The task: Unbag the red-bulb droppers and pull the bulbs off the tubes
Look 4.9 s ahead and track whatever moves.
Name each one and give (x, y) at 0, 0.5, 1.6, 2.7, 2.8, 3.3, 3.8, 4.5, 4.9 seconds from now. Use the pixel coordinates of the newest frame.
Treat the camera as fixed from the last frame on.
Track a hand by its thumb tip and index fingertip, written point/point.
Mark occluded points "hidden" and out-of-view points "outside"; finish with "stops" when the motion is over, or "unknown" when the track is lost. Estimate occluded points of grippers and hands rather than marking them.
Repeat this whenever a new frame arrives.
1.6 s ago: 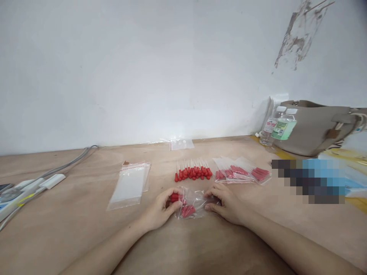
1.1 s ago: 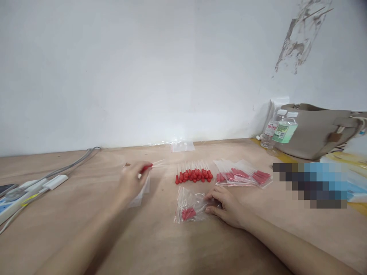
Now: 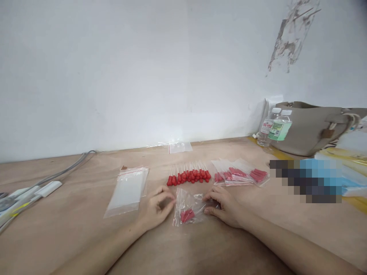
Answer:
clear zip bag: (190, 207) (193, 207) (189, 207) (194, 212) (185, 215) (132, 187) (126, 188) (121, 189) (121, 189)
clear zip bag: (236, 171) (236, 171) (236, 171) (236, 171) (237, 171) (237, 171) (223, 176) (198, 233) (205, 233)
bunch of red-bulb droppers: (189, 215) (186, 211) (175, 177) (171, 178) (171, 178) (171, 178) (171, 178) hidden hidden
bunch of red-bulb droppers: hidden hidden hidden hidden hidden hidden (232, 178) (188, 215) (194, 227)
bunch of red-bulb droppers: hidden hidden hidden hidden hidden hidden (230, 165) (196, 213) (198, 217)
left hand: (173, 198)/(175, 198) (185, 216)/(194, 206) (174, 178)/(181, 177) (178, 207)/(175, 193) (171, 213)/(167, 211) (131, 191)/(129, 178) (138, 195)/(140, 181) (183, 203)/(182, 202) (192, 207)/(185, 215)
right hand: (206, 210)/(205, 203) (207, 206)/(207, 204) (207, 215)/(203, 201) (233, 172)/(232, 171) (243, 177)/(235, 167) (242, 176)/(236, 173) (239, 164)/(235, 170) (195, 202)/(198, 192) (195, 205)/(189, 196)

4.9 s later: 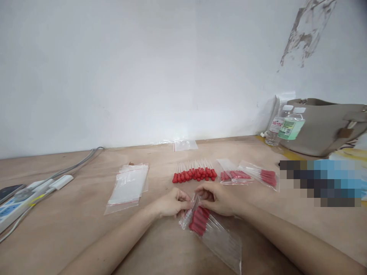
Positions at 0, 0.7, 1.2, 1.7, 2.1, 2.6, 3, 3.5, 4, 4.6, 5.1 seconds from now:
clear zip bag: (211, 231) (213, 236) (213, 235) (213, 236) (213, 235) (212, 236) (214, 237) (214, 235) (216, 235) (215, 231) (204, 204)
bunch of red-bulb droppers: (200, 225) (201, 228) (201, 227) (200, 228) (200, 228) (200, 229) (201, 230) (201, 226) (201, 225) (202, 222) (197, 205)
bunch of red-bulb droppers: (204, 215) (205, 216) (205, 215) (204, 216) (204, 216) (204, 217) (204, 219) (205, 216) (205, 217) (206, 213) (195, 196)
left hand: (198, 204)/(191, 212) (200, 206)/(192, 213) (199, 204)/(191, 212) (198, 204)/(190, 212) (198, 210)/(190, 215) (198, 209)/(189, 216) (199, 216)/(190, 217) (195, 205)/(193, 207) (192, 209)/(198, 209) (186, 214)/(192, 218) (180, 204)/(188, 207)
right hand: (200, 202)/(195, 193) (197, 203)/(198, 203) (198, 201)/(198, 205) (196, 201)/(196, 205) (198, 201)/(199, 206) (196, 203)/(195, 205) (194, 205)/(194, 208) (199, 202)/(197, 207) (200, 202)/(197, 206) (205, 201)/(200, 204) (218, 214)/(214, 203)

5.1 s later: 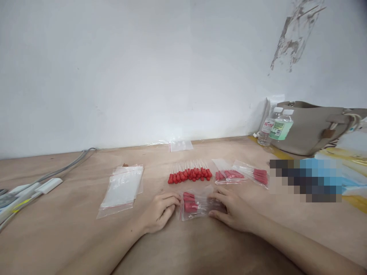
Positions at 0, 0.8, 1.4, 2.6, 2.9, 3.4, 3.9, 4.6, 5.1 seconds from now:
bunch of red-bulb droppers: (193, 205) (192, 204) (191, 204) (182, 207) (183, 210) (149, 190) (160, 174) (165, 178) (166, 179)
left hand: (176, 205)/(184, 208) (188, 207)/(191, 207) (183, 205)/(190, 204) (184, 212)/(187, 207) (182, 215)/(188, 211) (143, 190)/(148, 188) (161, 177)/(163, 175) (166, 185)/(165, 176) (167, 187)/(167, 178)

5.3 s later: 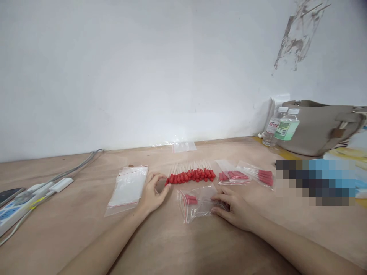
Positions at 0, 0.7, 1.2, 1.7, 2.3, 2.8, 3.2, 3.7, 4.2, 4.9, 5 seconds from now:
clear zip bag: (198, 203) (199, 204) (197, 205) (197, 204) (197, 205) (201, 211) (201, 211) (181, 243) (131, 181) stops
clear zip bag: (232, 173) (232, 173) (232, 173) (232, 173) (232, 173) (232, 173) (232, 173) (233, 172) (233, 173) (222, 209) (218, 208)
bunch of red-bulb droppers: (193, 199) (192, 208) (159, 185) (166, 173) (168, 177) (167, 179) (167, 179) (167, 179) (167, 179) hidden hidden
left hand: (169, 187)/(169, 181) (185, 213)/(187, 211) (152, 185)/(154, 181) (161, 177)/(169, 173) (163, 181)/(163, 171) (189, 230)/(200, 211) (184, 204)/(185, 198) (168, 224)/(170, 210) (118, 182)/(115, 180) (200, 206)/(194, 199) (201, 203)/(192, 195)
right hand: (215, 210)/(211, 202) (215, 210)/(211, 206) (215, 213)/(206, 199) (215, 214)/(205, 199) (216, 215)/(205, 200) (218, 231)/(203, 200) (233, 190)/(222, 181) (243, 179)/(237, 178) (246, 177)/(235, 168) (212, 216)/(201, 210) (212, 210)/(205, 208)

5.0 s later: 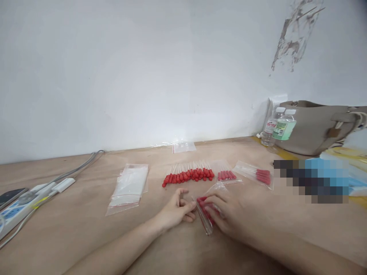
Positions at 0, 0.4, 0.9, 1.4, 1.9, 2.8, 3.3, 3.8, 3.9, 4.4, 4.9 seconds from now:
clear zip bag: (216, 206) (211, 208) (208, 203) (211, 206) (211, 210) (216, 215) (213, 213) (212, 211) (211, 211) (208, 209) (202, 205)
bunch of red-bulb droppers: hidden (209, 209) (204, 205) (204, 208) (205, 210) (207, 214) (205, 213) (204, 213) (204, 212) (198, 207) (198, 205)
left hand: (199, 201)/(191, 194) (202, 202)/(194, 201) (199, 204)/(192, 195) (200, 207)/(197, 204) (200, 207)/(197, 204) (203, 211)/(197, 208) (189, 204)/(195, 195) (190, 210)/(195, 216) (190, 209)/(194, 217) (184, 205)/(190, 211) (186, 202)/(193, 201)
right hand: (210, 208)/(203, 206) (208, 209)/(202, 193) (202, 199)/(200, 192) (195, 197)/(193, 202) (195, 197)/(196, 201) (195, 201)/(193, 202) (197, 199)/(199, 204) (196, 201)/(195, 204) (196, 200)/(195, 204) (200, 196)/(197, 201) (210, 220)/(210, 207)

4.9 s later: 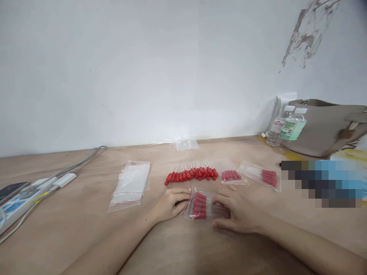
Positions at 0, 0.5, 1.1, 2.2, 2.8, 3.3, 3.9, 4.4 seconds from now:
bunch of red-bulb droppers: (201, 205) (201, 203) (201, 201) (196, 198) (151, 165) (163, 176) (165, 178) (165, 178)
pair of red-bulb droppers: (201, 208) (202, 204) (203, 203) stops
left hand: (189, 202)/(196, 201) (200, 213)/(198, 204) (198, 208)/(204, 202) (191, 199)/(200, 199) (149, 167)/(151, 162) (163, 180)/(166, 174) (169, 187)/(169, 177) (204, 209)/(208, 194)
right hand: (214, 221)/(215, 208) (214, 205)/(215, 202) (217, 210)/(211, 197) (219, 209)/(213, 195) (219, 209)/(213, 194) stops

